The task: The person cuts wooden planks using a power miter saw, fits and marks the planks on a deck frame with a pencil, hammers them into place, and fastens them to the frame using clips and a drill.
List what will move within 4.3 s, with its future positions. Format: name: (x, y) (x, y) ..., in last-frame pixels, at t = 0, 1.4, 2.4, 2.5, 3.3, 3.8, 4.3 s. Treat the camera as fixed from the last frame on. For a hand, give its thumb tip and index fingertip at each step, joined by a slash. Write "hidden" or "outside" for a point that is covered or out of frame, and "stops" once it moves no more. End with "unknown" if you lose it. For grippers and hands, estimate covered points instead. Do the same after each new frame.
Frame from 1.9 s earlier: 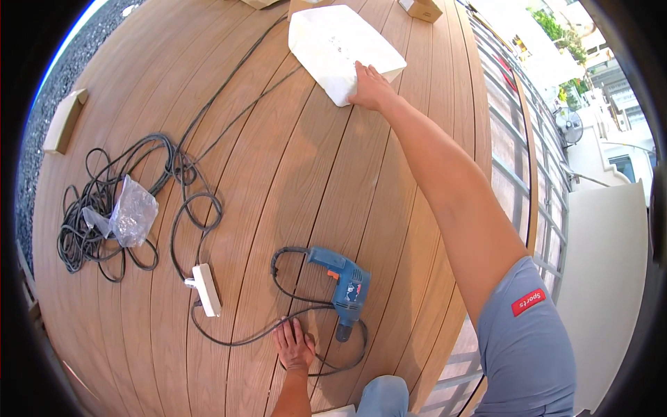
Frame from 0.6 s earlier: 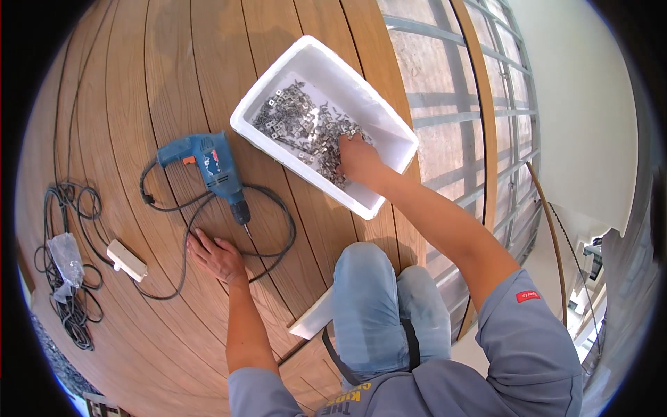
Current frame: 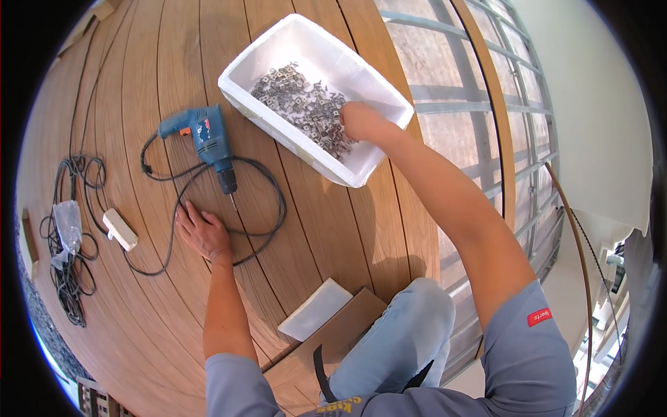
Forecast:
claw hammer with pale handle: hidden hidden (372, 413) (375, 398) (462, 326) (459, 307) (452, 307)
left hand: (202, 214)/(187, 202) (428, 290)/(427, 285) (424, 281)/(420, 277) (426, 286)/(421, 282) stops
right hand: (347, 137)/(348, 130) (427, 298)/(427, 294) (372, 390)/(372, 390) (349, 399)/(350, 398) (451, 330)/(454, 325) (447, 311)/(447, 303) (442, 311)/(443, 302)

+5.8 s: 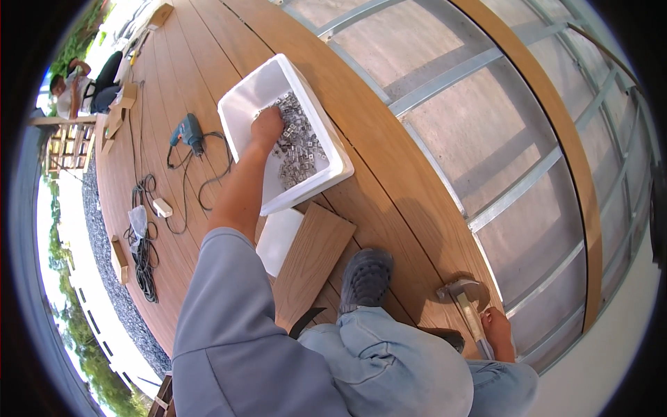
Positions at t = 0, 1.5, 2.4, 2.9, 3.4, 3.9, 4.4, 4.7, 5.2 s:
blue corded drill: (190, 132) (195, 166) (346, 291) (489, 313) (497, 331) (497, 322) (506, 278) (503, 270) (505, 266)
small screw: hidden hidden hidden hidden (464, 254) (465, 256) (470, 236) (469, 233) hidden
left hand: (279, 119)/(280, 116) (180, 189)/(180, 189) (253, 283)/(254, 280) (437, 189)/(439, 191) (463, 246)/(466, 254) (464, 246)/(466, 256) (468, 234)/(473, 238) (471, 236)/(476, 241) unknown
right hand: (482, 317)/(487, 315) (510, 266)/(511, 259) (351, 307)/(343, 267) (484, 349)/(476, 327) (480, 369)/(482, 347) (481, 357)/(493, 334) (502, 310)/(517, 290) (502, 303)/(520, 279) (508, 299)/(524, 265)

